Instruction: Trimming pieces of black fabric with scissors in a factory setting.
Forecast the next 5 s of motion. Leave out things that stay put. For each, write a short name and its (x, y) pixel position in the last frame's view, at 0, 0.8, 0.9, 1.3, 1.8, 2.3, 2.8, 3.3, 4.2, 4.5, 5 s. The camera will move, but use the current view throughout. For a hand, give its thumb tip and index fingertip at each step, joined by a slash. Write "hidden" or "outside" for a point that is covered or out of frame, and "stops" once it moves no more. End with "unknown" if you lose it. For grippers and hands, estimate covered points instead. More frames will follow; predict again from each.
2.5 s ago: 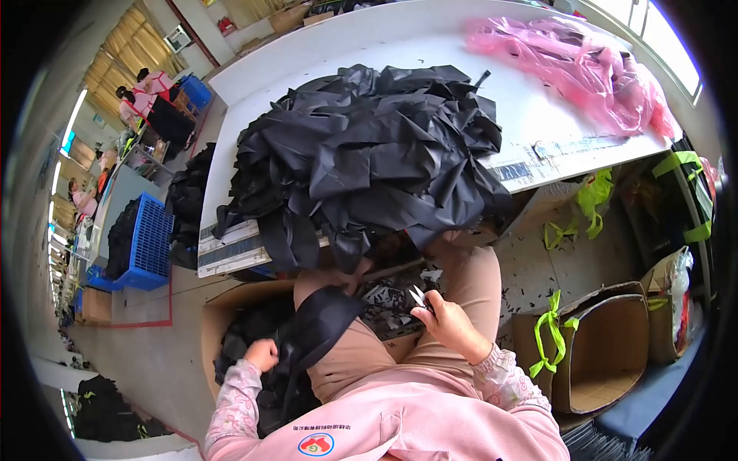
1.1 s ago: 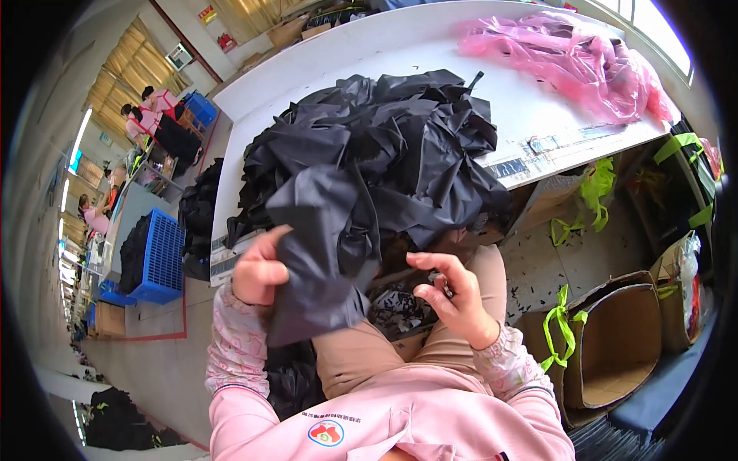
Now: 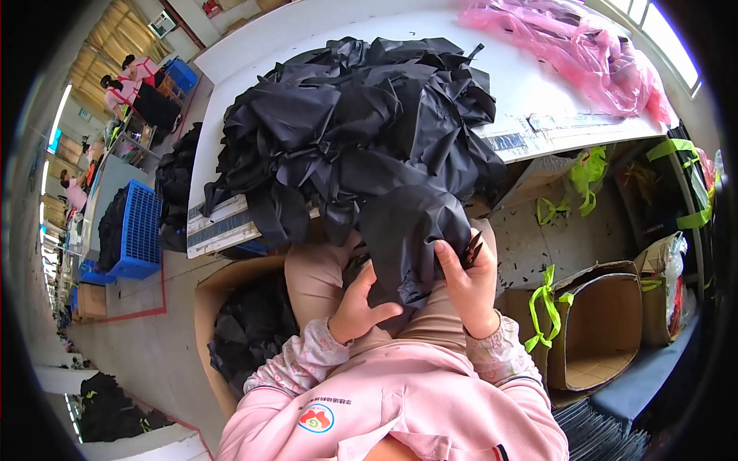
small thread snips: (473, 248) (473, 274) (464, 279) (474, 266) (501, 247) (529, 261) (427, 271) (427, 279) (426, 269) (422, 259) (406, 278)
black fabric piece: (412, 240) (413, 251) (408, 249) (409, 258) (426, 255) (424, 254) (397, 259) (398, 295) (405, 301) (399, 305) (380, 266)
left hand: (393, 306)/(398, 261) (408, 281)/(404, 246) (389, 268)/(387, 242) (376, 278)/(386, 268) (376, 263)/(374, 254) (375, 263)/(358, 236) (380, 270)/(381, 242) (380, 275)/(388, 271) (391, 298)/(396, 288) (390, 295)/(394, 286) (377, 278)/(376, 268)
right hand: (437, 244)/(444, 242) (440, 264)/(454, 255) (435, 269)/(452, 267) (438, 265)/(444, 256) (470, 242)/(473, 239) (492, 241)/(507, 225) (409, 271)/(414, 257) (405, 286)/(413, 272) (403, 284)/(409, 273) (398, 281)/(399, 263) (400, 291)/(403, 300)

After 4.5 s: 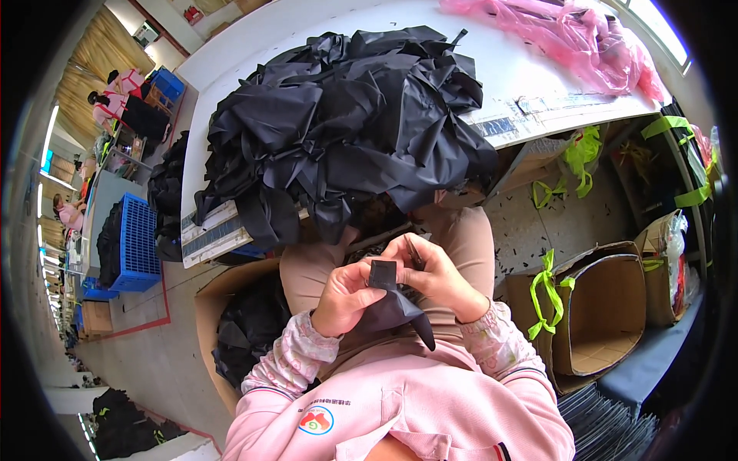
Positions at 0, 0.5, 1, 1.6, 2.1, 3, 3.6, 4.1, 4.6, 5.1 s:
small thread snips: (414, 254) (398, 275) (389, 282) (395, 284) (403, 282) (408, 291) (405, 316) (400, 325) (412, 298) (405, 291)
black fabric piece: (392, 302) (371, 264) (371, 257) (376, 258) (382, 266) (390, 293) (379, 334) (369, 345) (378, 316) (381, 301)
left hand: (382, 293)/(386, 284) (369, 275)/(367, 266) (375, 285)/(372, 276) (379, 291)/(375, 283) (374, 292)/(376, 284) (378, 312)/(384, 305) (370, 328)/(374, 325) (370, 339)/(371, 338) (381, 306)/(384, 302) (379, 293)/(384, 288)
right hand: (391, 277)/(390, 259) (392, 288)/(396, 297) (378, 297)/(392, 295) (382, 295)/(398, 295) (395, 299)/(415, 300) (406, 310)/(425, 299) (409, 335)/(419, 314) (404, 342)/(412, 323) (409, 317)/(427, 301) (401, 310)/(419, 297)

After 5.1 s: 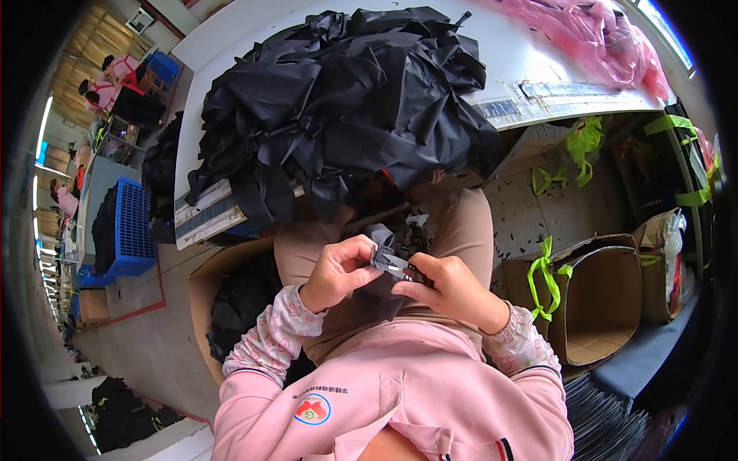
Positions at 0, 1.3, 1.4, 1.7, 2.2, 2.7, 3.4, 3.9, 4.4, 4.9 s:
small thread snips: (404, 272) (420, 207) (412, 207) (402, 232) (421, 251) (452, 225) (444, 186) (409, 222) (428, 227) (438, 234)
black fabric piece: (378, 282) (267, 320) (265, 324) hidden hidden hidden hidden hidden hidden hidden
black fabric piece: hidden (268, 89) (268, 89) (268, 89) (269, 87) (376, 240) (380, 230) (371, 245) (371, 227) (372, 232)
left hand: (377, 274)/(382, 268) (292, 364)/(285, 351) (294, 364)/(287, 353) (259, 216)/(259, 216) (283, 112)/(283, 111) (324, 233)/(341, 221) (371, 254)/(376, 246) (357, 252)/(359, 249) (369, 263)/(347, 229) (364, 255)/(361, 237)
right hand: (399, 292)/(418, 278) (410, 218)/(421, 211) (405, 218)/(415, 211) (393, 241)/(404, 236) (410, 257)/(420, 256) (410, 231)/(429, 172) (417, 188)/(420, 170) (394, 235)/(388, 223) (391, 242)/(406, 209) (406, 240)/(418, 214)

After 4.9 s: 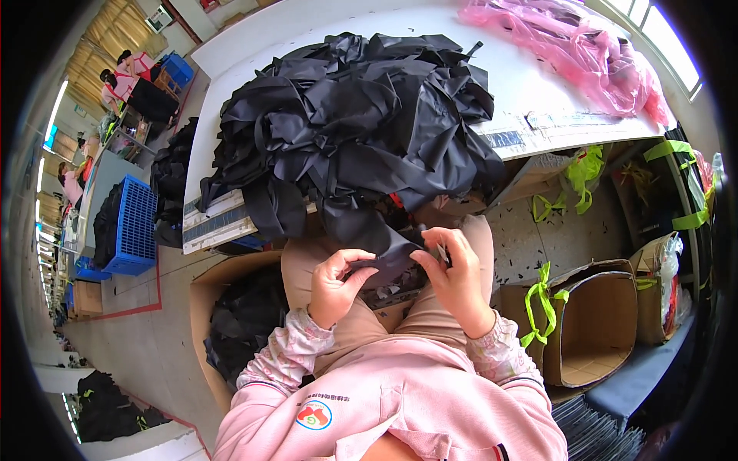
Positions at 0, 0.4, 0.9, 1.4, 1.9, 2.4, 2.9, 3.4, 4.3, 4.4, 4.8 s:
small thread snips: (443, 256) (404, 272) (415, 275) (419, 266) (419, 253) (395, 277) (390, 282) (395, 283) (404, 291) stops
black fabric piece: (383, 251) (374, 266) (376, 287) (386, 289) (391, 296) (372, 251) (376, 257) (377, 261) (387, 293) stops
left hand: (372, 273)/(370, 255) (373, 277)/(373, 266) (366, 273)/(373, 272) (383, 291)/(386, 274) (381, 293)/(387, 279) (369, 275)/(366, 266) (377, 284)/(375, 275) (381, 288)/(376, 280) (381, 306)/(383, 298) (381, 308)/(385, 299) (380, 312)/(386, 303)
right hand: (413, 260)/(425, 237) (391, 277)/(395, 262) (388, 281)/(396, 268) (393, 274)/(402, 270) (391, 278)/(395, 262) (390, 294)/(396, 299) (379, 296)/(395, 292) (382, 296)/(398, 295) (398, 310)/(419, 295) stops

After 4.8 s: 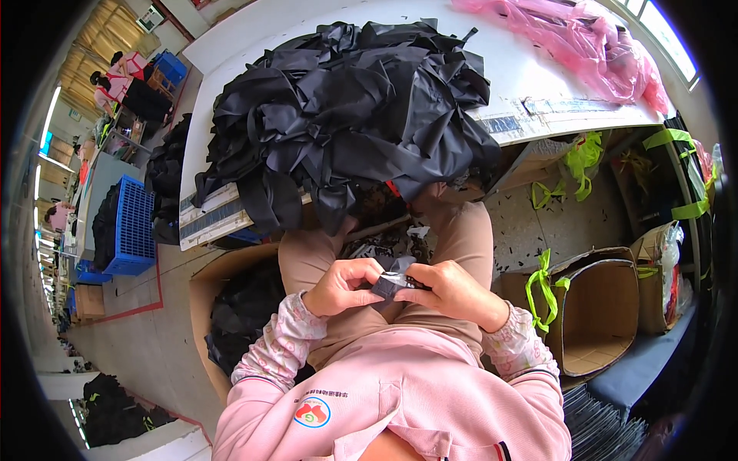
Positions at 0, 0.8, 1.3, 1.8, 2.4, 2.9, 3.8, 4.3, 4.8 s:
small thread snips: (405, 280) (406, 302) (406, 305) (400, 310) (408, 280) (403, 276) (404, 277) (419, 270) (402, 263)
black fabric piece: (390, 280) (377, 313) (376, 316) (373, 324) (384, 279) (382, 274) (383, 274) (319, 287) hidden
left hand: (379, 301)/(385, 293) (367, 314)/(371, 312) (369, 316)/(372, 316) (371, 325)/(373, 323) (380, 284)/(385, 280) (380, 277)/(383, 270) (383, 281)/(384, 275) (280, 329)/(277, 326) (287, 211)/(282, 212)
right hand: (401, 299)/(421, 288) (407, 321)/(419, 303) (408, 324)/(413, 303) (405, 326)/(411, 310) (401, 301)/(418, 285) (397, 293)/(415, 278) (398, 291)/(421, 282) (413, 283)/(431, 274) (399, 279)/(413, 265)

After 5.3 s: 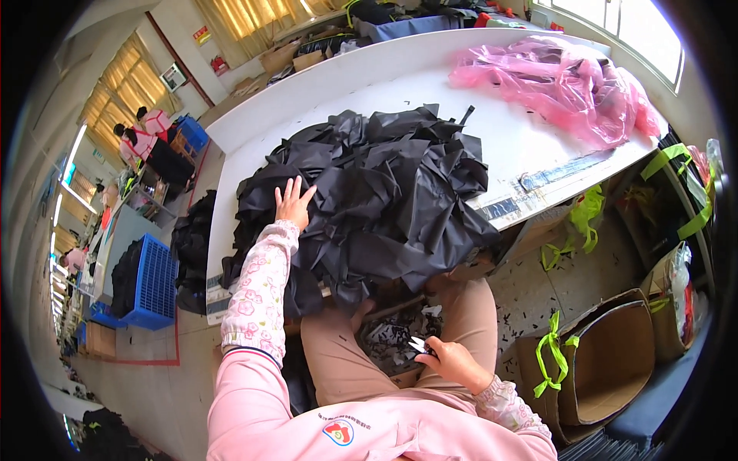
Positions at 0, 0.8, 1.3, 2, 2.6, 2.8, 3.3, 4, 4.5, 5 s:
small thread snips: (423, 348) (415, 349) (441, 312) (445, 289) (472, 278) (467, 277) (419, 302) (473, 293) (411, 326) (415, 331)
black fabric piece: (288, 190) (314, 325) (387, 322) (376, 293) (395, 291) (382, 294) (380, 285) (389, 306) (378, 326) (380, 349)
left hand: (303, 209)/(311, 193) (328, 336)/(337, 348) (354, 272)/(364, 284) (391, 328)/(389, 292) (359, 316)/(362, 305) (356, 309)/(356, 296) (374, 309)/(372, 292) (367, 315)/(344, 286) (374, 327)/(373, 310) (368, 322)/(374, 330)
right hand: (420, 358)/(431, 346) (382, 359)/(386, 320) (424, 314)/(426, 303) (416, 293)/(412, 296) (449, 270)/(449, 267) (440, 282)/(442, 267) (397, 313)/(411, 284) (450, 289)/(455, 272) (397, 325)/(393, 314) (399, 332)/(396, 324)

